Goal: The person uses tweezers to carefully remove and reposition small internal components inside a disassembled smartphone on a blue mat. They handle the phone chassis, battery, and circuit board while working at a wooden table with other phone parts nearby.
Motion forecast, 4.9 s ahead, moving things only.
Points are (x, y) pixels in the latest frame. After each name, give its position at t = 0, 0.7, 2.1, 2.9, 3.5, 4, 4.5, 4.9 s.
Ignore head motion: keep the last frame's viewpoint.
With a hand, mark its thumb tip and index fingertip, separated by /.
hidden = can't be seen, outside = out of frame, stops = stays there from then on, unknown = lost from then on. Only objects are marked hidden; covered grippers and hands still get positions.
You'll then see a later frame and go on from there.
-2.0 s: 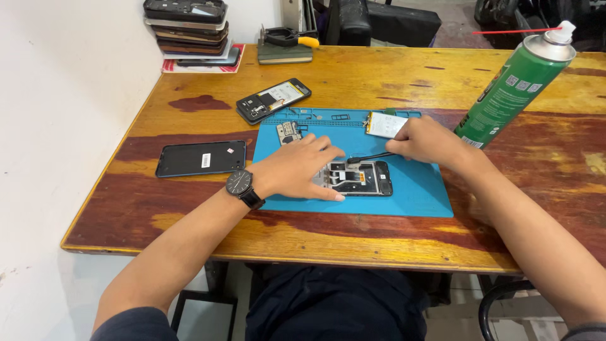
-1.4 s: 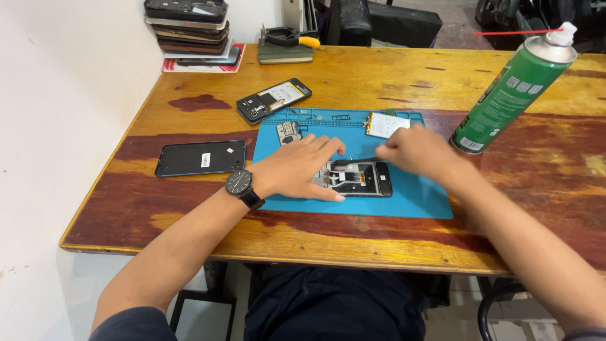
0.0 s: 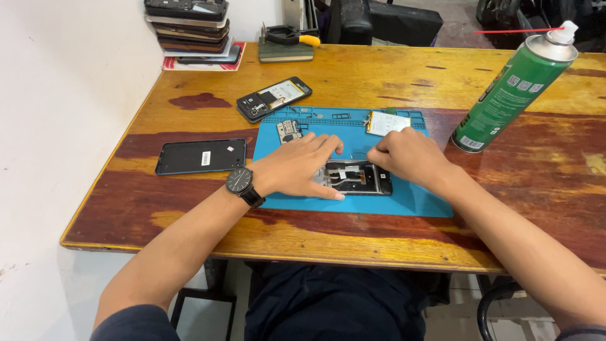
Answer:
black cleaning brush: (365, 162) (377, 153) (387, 150) (373, 154) (381, 148) (381, 148) (368, 152) (372, 152)
right hand: (373, 153)/(385, 157) (379, 145)/(392, 151) (393, 140)/(405, 140) (378, 141)/(388, 141) (385, 136)/(398, 137) (385, 136)/(402, 140) (374, 138)/(390, 141) (377, 139)/(394, 143)

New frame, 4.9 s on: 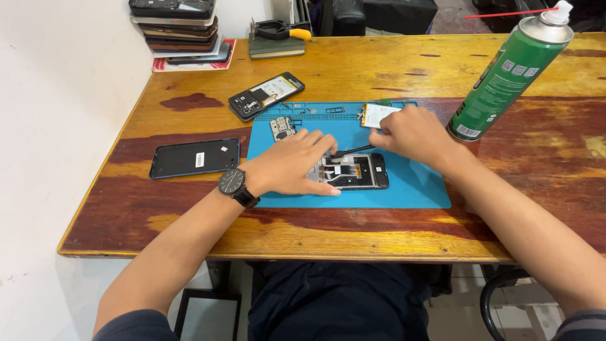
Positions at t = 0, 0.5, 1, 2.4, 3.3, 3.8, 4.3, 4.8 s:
black cleaning brush: (368, 147) (361, 153) (361, 153) (376, 151) (375, 127) (383, 127) stops
left hand: (336, 196)/(330, 154) (335, 196)/(332, 154) (333, 196)/(334, 156) (334, 199)/(343, 163) (332, 203)/(323, 159) (328, 204)/(330, 157) (332, 207)/(332, 162) (332, 210)/(335, 165)
right hand: (373, 134)/(390, 137) (367, 139)/(383, 144) (369, 139)/(381, 144) (379, 139)/(388, 143) (366, 153)/(347, 145) (375, 158)/(355, 149) (376, 132)/(371, 126) (369, 151)/(363, 144)

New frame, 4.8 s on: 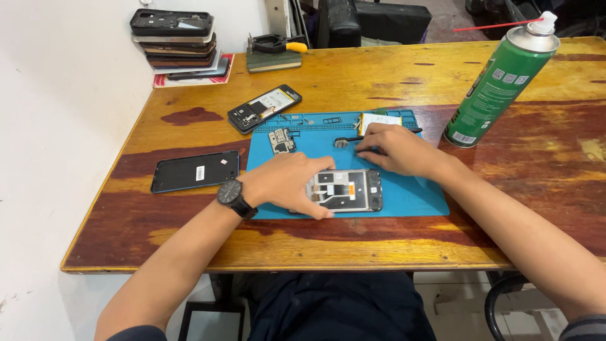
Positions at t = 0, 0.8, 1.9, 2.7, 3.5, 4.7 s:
open phone chassis without battery: (336, 190) (347, 175) (338, 178) stops
left hand: (328, 219)/(330, 174) (346, 204)/(343, 151) (339, 207)/(332, 158) (340, 206)/(329, 160) (340, 207)/(331, 157) (341, 206)/(334, 153)
right hand: (363, 158)/(357, 151) (371, 123)/(369, 115) (343, 160)/(340, 153) (353, 161)/(339, 155) (343, 166)/(344, 161) (344, 169)/(340, 163)

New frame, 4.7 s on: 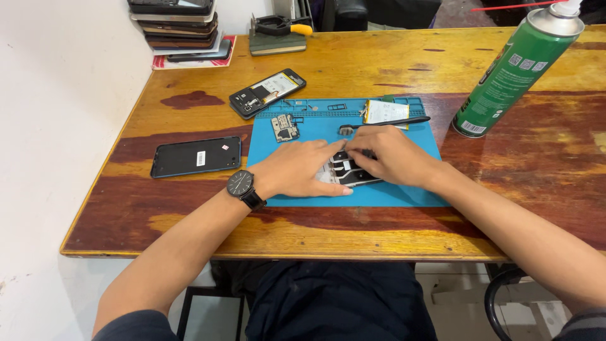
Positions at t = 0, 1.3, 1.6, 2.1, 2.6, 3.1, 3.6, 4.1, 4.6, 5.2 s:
left hand: (347, 197)/(341, 142) (347, 197)/(340, 144) (347, 196)/(340, 143) (346, 196)/(338, 145) (343, 168)/(338, 149) (344, 174)/(338, 150) (346, 197)/(340, 145) stops
right hand: (351, 159)/(347, 153) (355, 161)/(350, 154) (355, 160)/(349, 153) (353, 162)/(351, 155) (361, 152)/(349, 145) (351, 151)/(351, 145) (349, 149)/(342, 136) (356, 156)/(352, 150) (369, 161)/(355, 147) (368, 170)/(350, 158)

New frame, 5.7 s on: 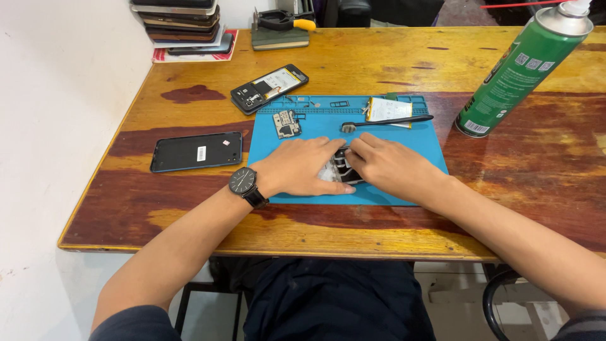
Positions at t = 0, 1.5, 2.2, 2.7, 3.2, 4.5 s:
right hand: (369, 169)/(357, 155) (373, 164)/(353, 151) (373, 162)/(351, 150) (366, 168)/(353, 155) (374, 169)/(352, 157) (364, 170)/(344, 154)

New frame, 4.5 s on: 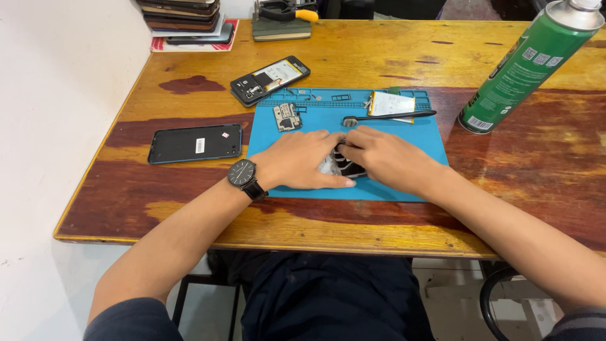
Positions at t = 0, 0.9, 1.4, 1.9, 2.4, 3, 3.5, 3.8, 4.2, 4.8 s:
left hand: (349, 187)/(342, 139) (345, 190)/(325, 144) stops
right hand: (365, 165)/(345, 149) (367, 162)/(341, 148) (365, 165)/(345, 150) (371, 160)/(348, 145) (374, 161)/(353, 147) (372, 157)/(353, 148) (362, 150)/(342, 136) (353, 153)/(341, 145) (356, 148)/(352, 141) (355, 149)/(350, 143)

